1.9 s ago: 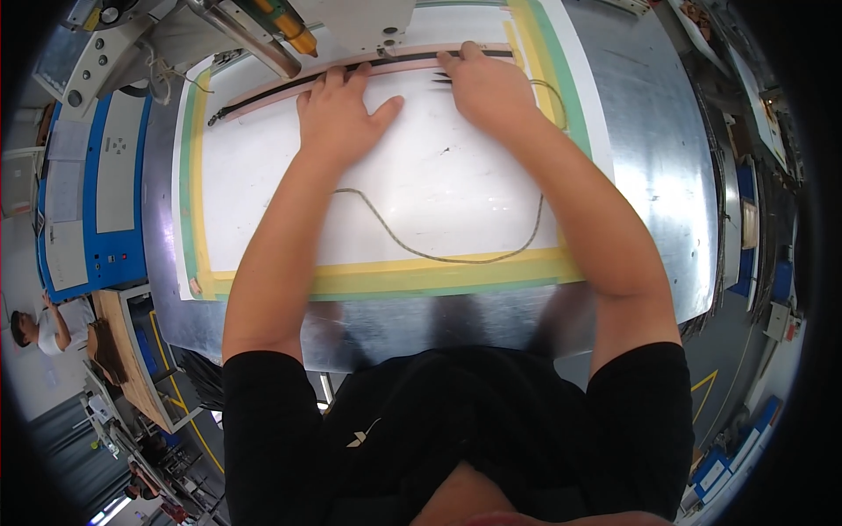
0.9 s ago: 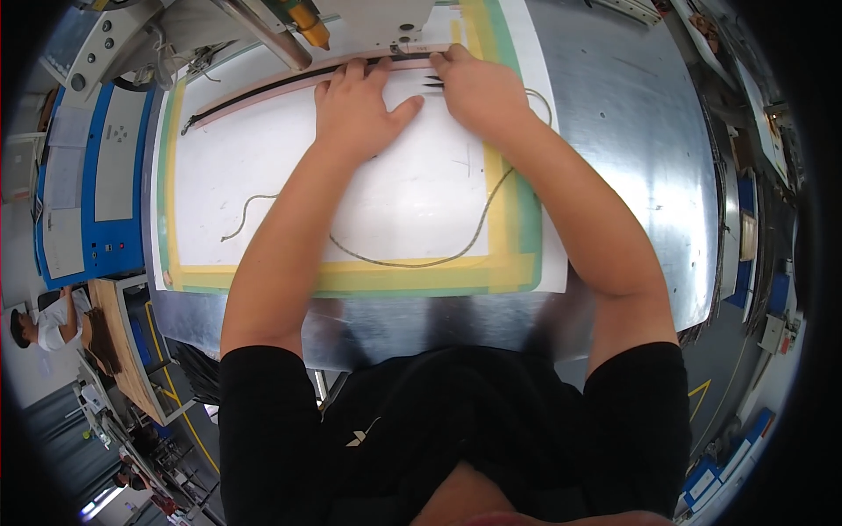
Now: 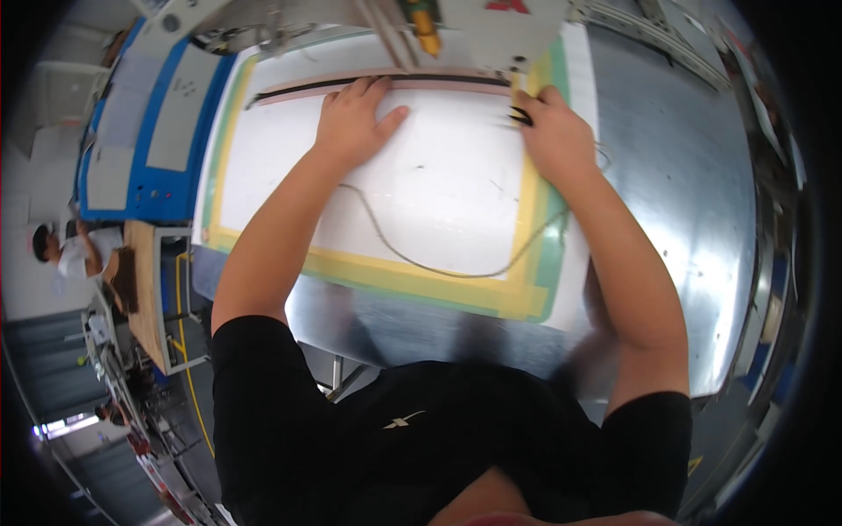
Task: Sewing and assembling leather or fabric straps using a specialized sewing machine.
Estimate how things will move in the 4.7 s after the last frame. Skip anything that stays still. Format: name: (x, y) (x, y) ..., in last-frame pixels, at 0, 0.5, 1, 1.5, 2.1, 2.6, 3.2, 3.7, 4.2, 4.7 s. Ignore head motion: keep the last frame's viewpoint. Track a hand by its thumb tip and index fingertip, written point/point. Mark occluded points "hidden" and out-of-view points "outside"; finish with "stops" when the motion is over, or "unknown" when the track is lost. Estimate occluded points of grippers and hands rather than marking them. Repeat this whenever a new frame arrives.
black strap with metal clasp: (388, 78) (386, 80) (377, 78) (364, 152) (357, 203) (357, 233) (392, 267) (417, 270) (402, 233) (418, 291)
black thread snips: (524, 117) (516, 115) (515, 115) (515, 115) (482, 102) (432, 194) (589, 209) (656, 211) (609, 273) (632, 281)
left hand: (401, 110)/(389, 80) (270, 90)/(255, 85) (274, 106)/(265, 111) (244, 230)/(237, 254) (251, 299)/(251, 321) (269, 311)/(261, 316) (268, 300)/(268, 312) (241, 302)/(246, 317) (367, 324)/(360, 279) (398, 315)/(393, 283)
right hand: (525, 124)/(519, 97) (519, 126)/(513, 96) (519, 125)/(514, 99) (517, 124)/(516, 100) (498, 116)/(488, 105) (428, 213)/(421, 186) (552, 224)/(565, 221) (618, 228)/(629, 227) (563, 299)/(575, 276) (579, 308)/(571, 271)

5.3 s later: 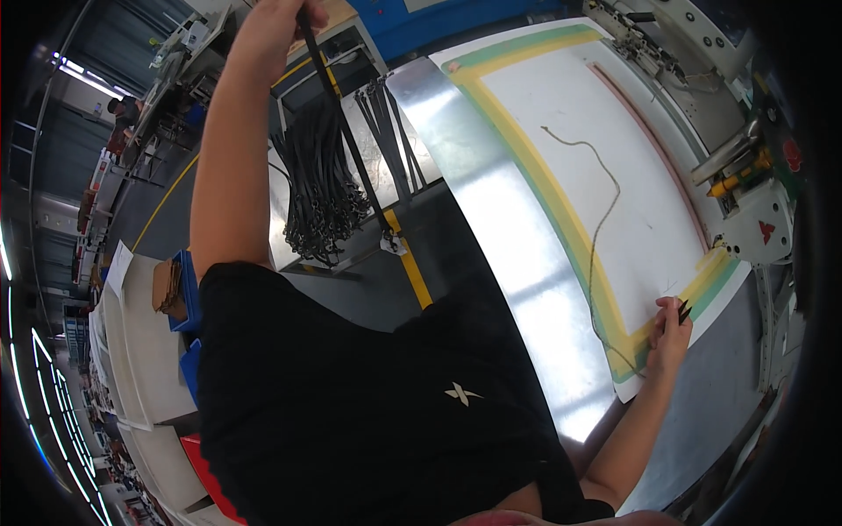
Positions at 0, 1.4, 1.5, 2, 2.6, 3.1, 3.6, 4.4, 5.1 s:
black strap with metal clasp: hidden hidden hidden (326, 139) (681, 205) (650, 313) (649, 308) (677, 342) (691, 356)
black thread snips: (683, 313) (692, 329) (693, 330) (693, 326) (659, 387) (679, 429) (673, 412) (664, 335) (676, 342)
left hand: outside (348, 192)/(337, 197) (353, 192)/(338, 197) (333, 152)/(339, 158) (575, 298)/(572, 276) (596, 215)/(585, 207) (596, 204)/(586, 202) (655, 276)/(647, 269) (678, 243)/(688, 218)
right hand: (674, 297)/(662, 304) (684, 317)/(672, 321) (685, 320)/(673, 322) (684, 316)/(672, 320) (633, 339)/(665, 306) (669, 413)/(678, 414) (669, 402)/(674, 404) (663, 337)/(672, 319) (679, 344)/(683, 326)

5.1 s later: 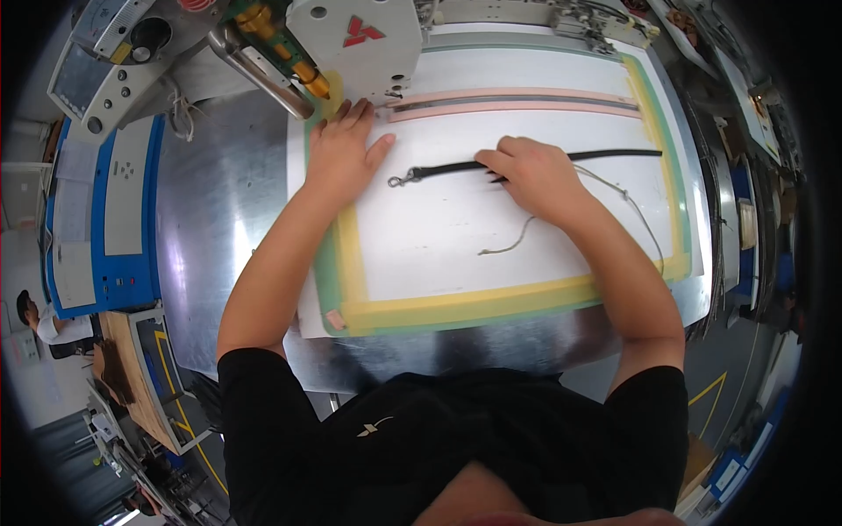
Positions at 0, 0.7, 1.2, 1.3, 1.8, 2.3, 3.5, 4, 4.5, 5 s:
black strap with metal clasp: (529, 158) (509, 96) (512, 95) (510, 95) (509, 102) (506, 103) (519, 98) (519, 98) (531, 99) (521, 97)
black thread snips: (501, 178) (472, 112) (450, 122) (450, 123) (451, 120) (459, 114) hidden hidden hidden (596, 116)
left hand: (387, 136)/(368, 105) (399, 136)/(396, 106) (401, 137)/(406, 107) (402, 137)/(407, 107) (400, 138)/(406, 107) (403, 140)/(407, 107) (397, 140)/(398, 110) (400, 137)/(398, 108) (403, 137)/(401, 106) (402, 140)/(395, 109)
right hand: (506, 173)/(485, 161) (484, 103)/(456, 96) (456, 112)/(432, 109) (455, 112)/(430, 110) (457, 111)/(428, 110) (459, 108)/(430, 106) (457, 102)/(477, 88) (612, 106)/(636, 101) (651, 120)/(651, 113) (612, 119)/(606, 115)

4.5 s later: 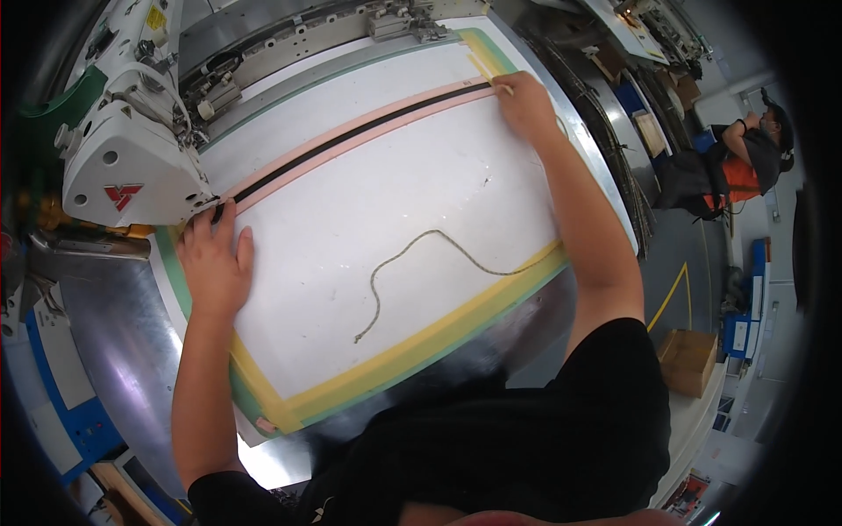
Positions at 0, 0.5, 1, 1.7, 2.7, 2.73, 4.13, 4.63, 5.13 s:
black strap with metal clasp: (353, 133) (341, 137) (336, 142) (332, 143) (329, 141) (331, 142) (331, 138) stops
black thread snips: hidden (435, 115) (285, 200) (266, 208) (257, 206) (258, 207) (259, 205) (257, 207) (287, 183)
left hand: (241, 232)/(229, 201) (242, 235)/(224, 206) (246, 230)/(228, 208) (231, 240)/(223, 210) (238, 242)/(216, 214) (240, 241)/(216, 213) unknown
right hand: (500, 90)/(498, 82) (452, 111)/(446, 108) (299, 192)/(267, 184) (279, 201)/(249, 193) (266, 200)/(253, 196) (266, 199)/(253, 197) (269, 197)/(250, 191) (270, 198)/(251, 190) (295, 180)/(273, 172)

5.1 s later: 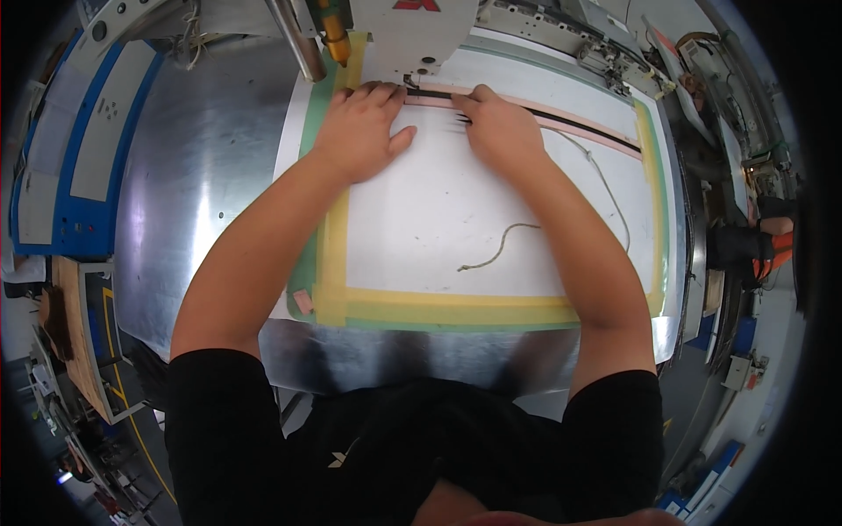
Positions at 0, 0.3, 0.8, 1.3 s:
black strap with metal clasp: (531, 112) (533, 111) (533, 111) (487, 103)
black thread snips: (466, 118) (462, 121) (468, 118) (501, 128)
left hand: (406, 128)/(399, 91) (411, 128)/(405, 95) (415, 129)/(410, 95) (441, 135)/(427, 95)
right hand: (476, 120)/(458, 102) (477, 121)/(461, 103) (489, 123)/(469, 104) (516, 130)/(499, 107)

